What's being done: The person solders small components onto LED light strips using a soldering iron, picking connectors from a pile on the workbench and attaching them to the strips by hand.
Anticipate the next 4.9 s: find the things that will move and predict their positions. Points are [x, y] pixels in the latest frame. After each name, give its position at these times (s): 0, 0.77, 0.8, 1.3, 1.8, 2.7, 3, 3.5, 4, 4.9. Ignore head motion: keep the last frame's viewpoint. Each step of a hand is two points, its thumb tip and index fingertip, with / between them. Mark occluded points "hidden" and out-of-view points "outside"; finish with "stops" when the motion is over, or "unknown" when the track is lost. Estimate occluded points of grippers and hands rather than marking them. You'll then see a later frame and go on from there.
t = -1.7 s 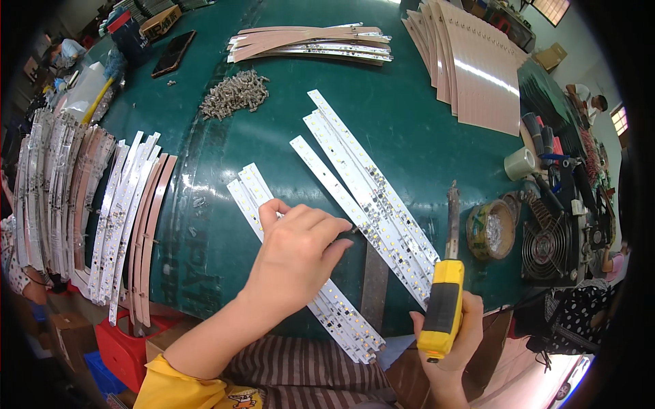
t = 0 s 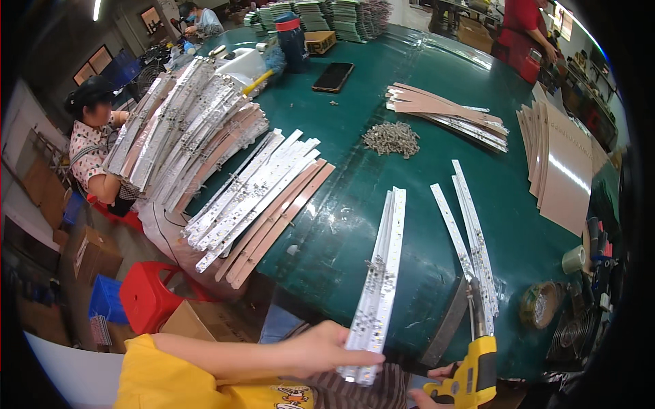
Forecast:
yellow soldering gun: [481, 353] [533, 328] [534, 325] [526, 321] [525, 338] [546, 371] [529, 366] [524, 364] stops
bundle of white LED strips: [380, 281] [245, 191] stops
white LED strip: [463, 261] [463, 261] [463, 261] [463, 261] [443, 287] [437, 279] stops
white LED strip: [478, 254] [478, 254] [478, 254] [478, 254] [447, 285] [448, 277] stops
white LED strip: [482, 249] [482, 249] [482, 249] [482, 249] [450, 284] [454, 274] stops
white LED strip: [479, 233] [479, 233] [479, 233] [479, 233] [447, 273] [455, 261] [458, 259] stops
left hand: [379, 359]/[377, 361] [207, 225]/[180, 233] [208, 220]/[181, 233] [481, 244]/[493, 222] [443, 270]/[461, 248] [454, 260]/[454, 254] [443, 257]/[446, 252] [435, 252]/[438, 248] [389, 164]/[381, 139] [382, 193]/[379, 182]
right hand: [407, 392]/[435, 370] [464, 361]/[519, 340] [471, 355]/[526, 338] [482, 347]/[513, 340] [491, 360]/[512, 353] [518, 387]/[527, 377] [496, 384]/[511, 371] [482, 383]/[503, 367] stops

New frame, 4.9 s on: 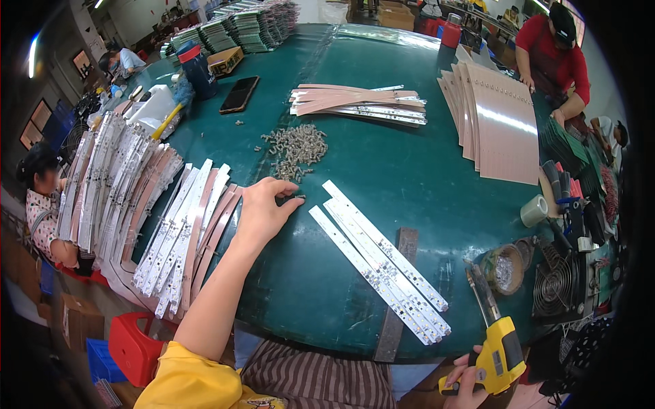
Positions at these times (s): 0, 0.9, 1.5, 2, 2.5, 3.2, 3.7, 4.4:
yellow soldering gun: [503, 336] [510, 328] [502, 337] [444, 332] [439, 334] [458, 348] [435, 351] [428, 346]
small gray component: hidden [306, 176] [304, 174] [386, 366] [381, 367] [360, 275] [360, 278] hidden
left hand: [298, 200]/[294, 190] [303, 192]/[298, 190] [293, 177]/[298, 174] [381, 369]/[384, 365] [380, 373]/[387, 361] [352, 279]/[351, 274] [352, 282]/[353, 277] unknown
right hand: [462, 366]/[478, 343] [473, 361]/[478, 348] [456, 371]/[477, 345] [383, 377]/[417, 345] [388, 373]/[414, 349] [426, 374]/[441, 350] [410, 378]/[411, 362] [409, 375]/[418, 356]

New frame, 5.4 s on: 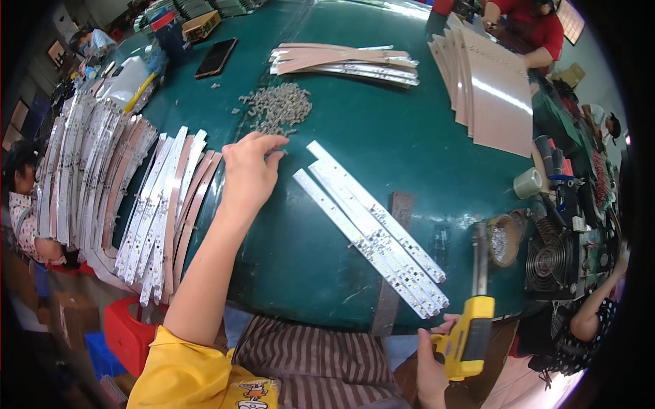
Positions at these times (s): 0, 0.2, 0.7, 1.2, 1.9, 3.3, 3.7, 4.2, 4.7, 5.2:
yellow soldering gun: [477, 315] [443, 311] [432, 309] [437, 329] [450, 330] [434, 302] [448, 300] [477, 296] [465, 300] [446, 318]
white LED strip: [356, 240] [356, 240] [356, 240] [350, 257] stops
small gray component: [285, 152] [280, 151] [280, 158] [351, 217] [366, 235] [363, 236] [362, 237] [356, 239] stops
left hand: [280, 155]/[283, 146] [274, 154]/[274, 150] [273, 162]/[273, 156] [339, 222]/[338, 212] [355, 240]/[356, 233] [358, 242]/[354, 238] [358, 242]/[354, 238] [326, 213]/[324, 206] [286, 147]/[278, 148] [286, 146]/[281, 144]
right hand: [420, 336]/[448, 319] [406, 334]/[441, 318] [397, 334]/[437, 315] [388, 344]/[423, 334] [398, 349]/[417, 336] [419, 335]/[434, 314] [431, 332]/[441, 310] [421, 329]/[455, 311] [413, 323]/[453, 310] [396, 339]/[436, 324]

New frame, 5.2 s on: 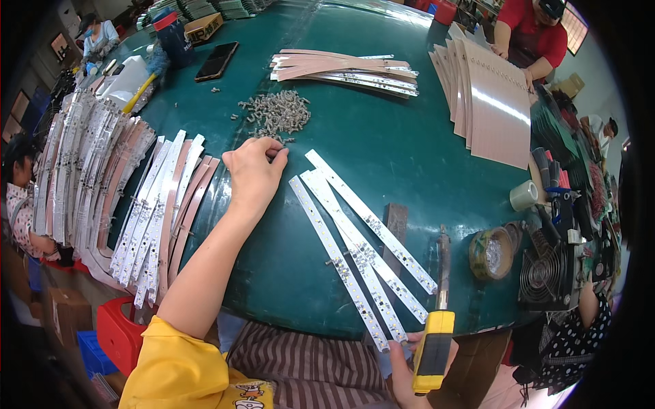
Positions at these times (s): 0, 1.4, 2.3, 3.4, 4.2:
yellow soldering gun: [439, 328] [432, 308] [430, 312] [436, 313] [442, 311]
small gray component: [286, 148] [368, 244] stops
left hand: [283, 154]/[279, 152] [361, 249]/[363, 242] [359, 248]/[356, 244] stops
right hand: [388, 347]/[429, 334] [415, 327]/[439, 316] [414, 330]/[437, 320] [417, 344]/[435, 322] [425, 343]/[440, 323]

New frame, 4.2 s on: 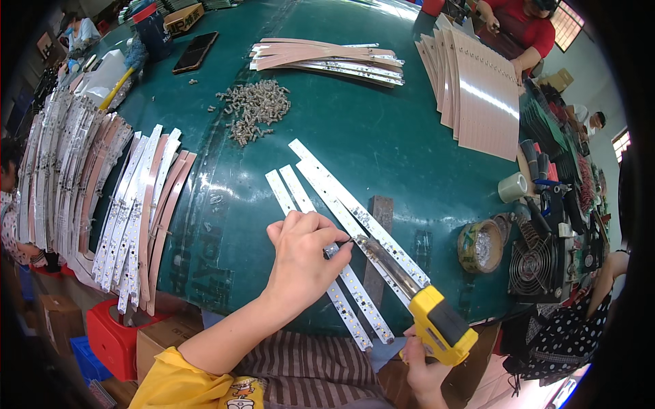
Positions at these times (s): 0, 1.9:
yellow soldering gun: [431, 306] [426, 267]
left hand: [344, 248]/[342, 240] [348, 219]/[347, 209]
right hand: [415, 339]/[429, 318] [408, 302]/[435, 280]

